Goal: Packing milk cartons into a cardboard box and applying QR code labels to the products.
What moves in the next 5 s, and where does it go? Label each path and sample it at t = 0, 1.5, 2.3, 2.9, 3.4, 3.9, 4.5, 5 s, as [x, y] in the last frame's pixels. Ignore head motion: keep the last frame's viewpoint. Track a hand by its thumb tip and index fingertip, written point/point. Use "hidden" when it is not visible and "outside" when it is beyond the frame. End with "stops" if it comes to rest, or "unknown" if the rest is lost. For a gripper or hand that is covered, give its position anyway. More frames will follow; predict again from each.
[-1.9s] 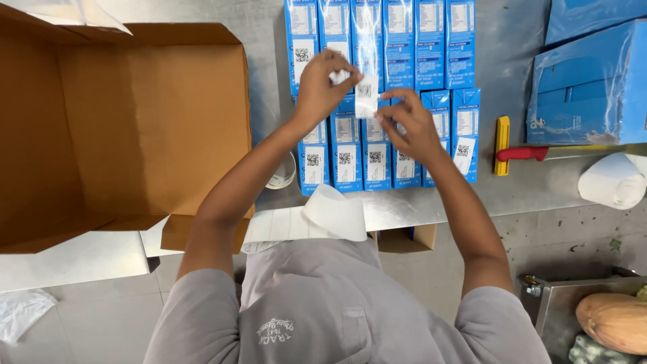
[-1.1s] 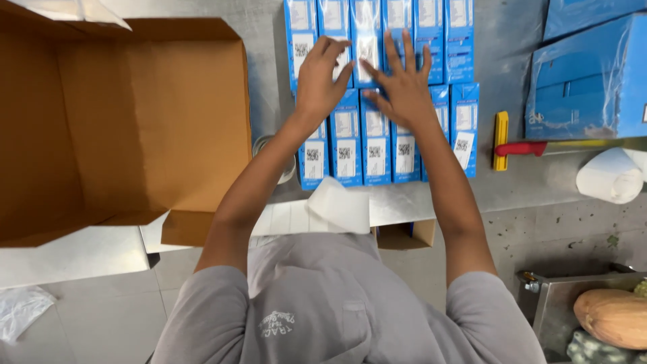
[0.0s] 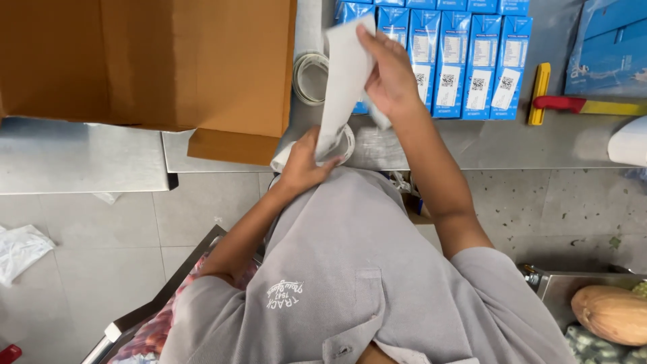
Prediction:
roll of QR label strip: [342, 91] [341, 109] [342, 115] [343, 112] [343, 113] [344, 114] [361, 134] [370, 125]
QR code label: hidden hidden hidden hidden hidden [335, 128] [416, 63] [438, 36]
left hand: [342, 157]/[329, 129] [329, 157]/[327, 142] [310, 156]/[324, 144] [327, 153]/[331, 148] [326, 150]/[325, 142] [330, 150]/[330, 141] [376, 102]/[372, 108] [440, 17]/[432, 18]
right hand: [366, 31]/[355, 33] [335, 136]/[333, 132] [348, 138]/[344, 130] [343, 146]/[339, 139] [338, 144]/[332, 137] [342, 145]/[340, 138] [431, 85]/[434, 82] [448, 59]/[453, 56]

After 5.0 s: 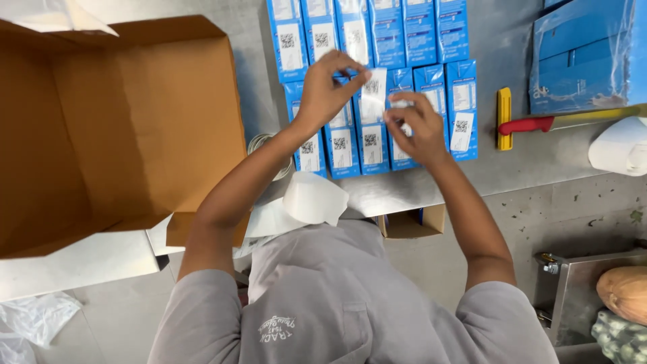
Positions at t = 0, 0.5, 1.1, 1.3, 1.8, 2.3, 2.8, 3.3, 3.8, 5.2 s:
roll of QR label strip: [305, 202] [305, 202] [305, 202] [313, 208] [292, 215] [294, 177] [267, 199] [268, 199] [271, 201] [307, 186]
QR code label: [372, 94] [383, 46] [395, 42] stops
QR code label: hidden hidden hidden hidden hidden [289, 178] [257, 200] [268, 215] [272, 226] [366, 133]
left hand: [370, 76]/[364, 75] [380, 30]/[373, 28] [321, 104]/[314, 93] [277, 197]/[270, 188] [308, 245]/[291, 195] [301, 207]/[301, 196] [280, 201]/[280, 187] [283, 203]/[281, 192] [282, 206]/[281, 195] [265, 197]/[244, 179]
right hand: [387, 115]/[390, 112] [397, 66]/[397, 63] [389, 57]/[407, 24] [356, 164]/[361, 127] [297, 122]/[298, 114] unknown

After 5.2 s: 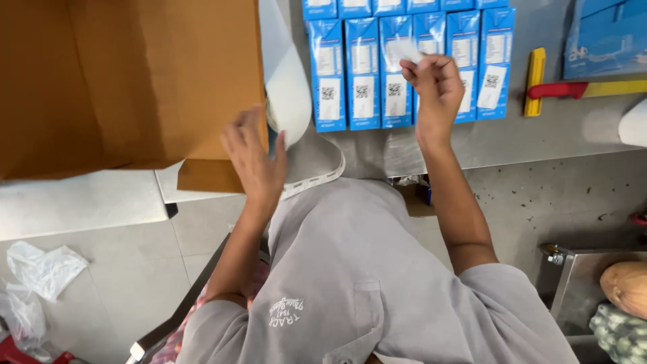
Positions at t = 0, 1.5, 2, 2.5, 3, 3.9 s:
roll of QR label strip: [291, 113] [291, 113] [291, 113] [290, 117] [289, 130] [286, 125]
QR code label: [402, 52] outside outside outside stops
QR code label: hidden hidden hidden hidden [305, 108] [348, 79]
left hand: [286, 132]/[266, 107] outside [257, 77]/[243, 63] [286, 165]/[276, 147] [289, 153]/[285, 143] [283, 139]/[272, 127]
right hand: [424, 65]/[420, 65] [449, 27]/[446, 13] outside [297, 136]/[294, 123] [301, 120]/[312, 97] [368, 81]/[364, 82]

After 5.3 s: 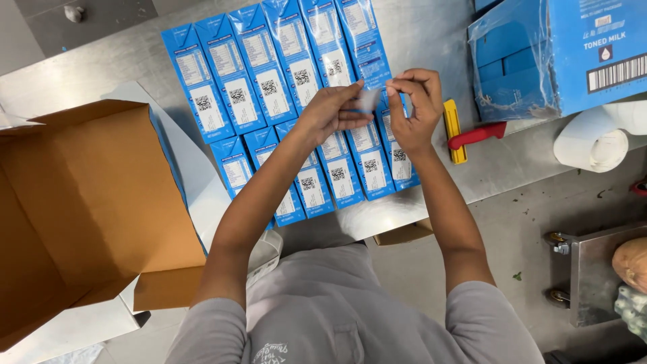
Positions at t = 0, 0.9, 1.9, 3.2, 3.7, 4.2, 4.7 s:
roll of QR label strip: [265, 251] [265, 251] [265, 251] [211, 282] [289, 311] [392, 322] [340, 320]
QR code label: [370, 99] [366, 61] [365, 54] stops
left hand: [359, 80]/[367, 97] [360, 45]/[357, 43] [183, 220]/[171, 213] [123, 289]/[82, 293] [262, 293]/[290, 251] [328, 270]/[328, 263] [315, 289]/[333, 282]
right hand: [388, 88]/[390, 84] [388, 84]/[381, 76] [345, 97]/[366, 52] [250, 250]/[247, 235] [315, 330]/[301, 302] [422, 363]/[409, 340] [377, 302]/[368, 286]

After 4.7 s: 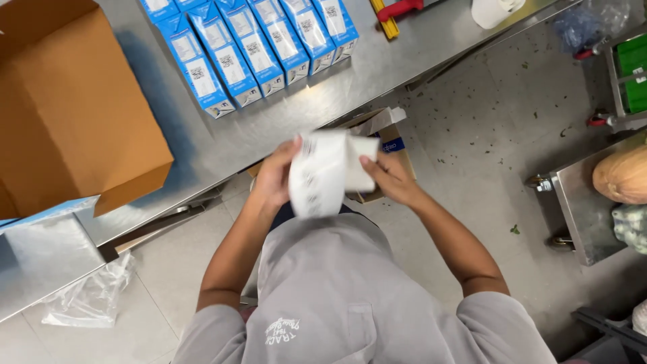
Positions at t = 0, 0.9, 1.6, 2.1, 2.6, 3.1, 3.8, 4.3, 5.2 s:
roll of QR label strip: [329, 172] [329, 149] [280, 145] [293, 154] [285, 116] [322, 77] outside outside outside
left hand: [300, 143]/[318, 145] [252, 124]/[314, 170] [222, 92]/[298, 122] [251, 106]/[309, 141] [240, 108]/[303, 151] [277, 81]/[333, 124] outside [269, 41]/[302, 41] [213, 103]/[212, 94]
right hand: [363, 161]/[353, 157] [353, 158]/[350, 131] [330, 176]/[312, 128] [330, 186]/[314, 154] [335, 173]/[309, 143] [331, 144]/[333, 107] outside outside [232, 68]/[240, 56]

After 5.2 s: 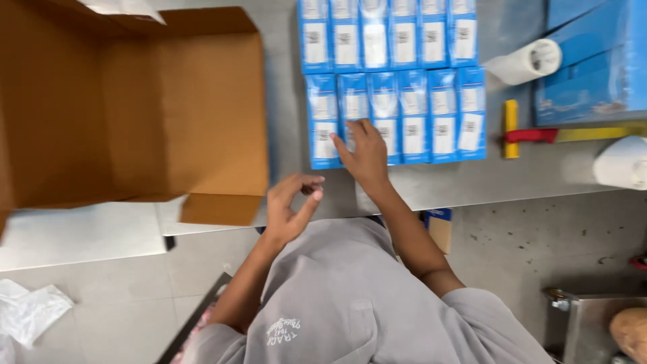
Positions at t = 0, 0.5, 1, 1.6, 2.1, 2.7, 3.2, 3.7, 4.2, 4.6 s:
open cardboard box: [126, 113] [126, 113] [166, 95] [195, 122] [202, 134] [145, 126] [148, 117] [186, 129] [190, 124] [131, 127]
blue milk carton: [322, 121] [344, 106] [298, 100] [115, 56] [117, 39] [87, 24] stops
blue milk carton: [353, 106] [353, 106] [353, 106] [353, 106] [353, 106] [353, 106] [362, 80] [137, 91] [129, 68] [106, 66]
left hand: [316, 192]/[318, 181] [91, 219]/[58, 214] [95, 172]/[103, 167] [123, 202]/[127, 197] [140, 212]/[144, 207] [116, 203]/[126, 196] [123, 202]/[131, 196] [118, 204]/[134, 205] [102, 203]/[120, 203] [102, 205]/[127, 214]
right hand: [334, 135]/[345, 124] [330, 104]/[368, 81] [297, 118]/[340, 88] [138, 73]/[152, 39] [143, 57]/[166, 30] [339, 65]/[388, 58] [355, 85]/[394, 64] [163, 113]/[184, 73] [154, 86]/[172, 60] [163, 79]/[183, 18]

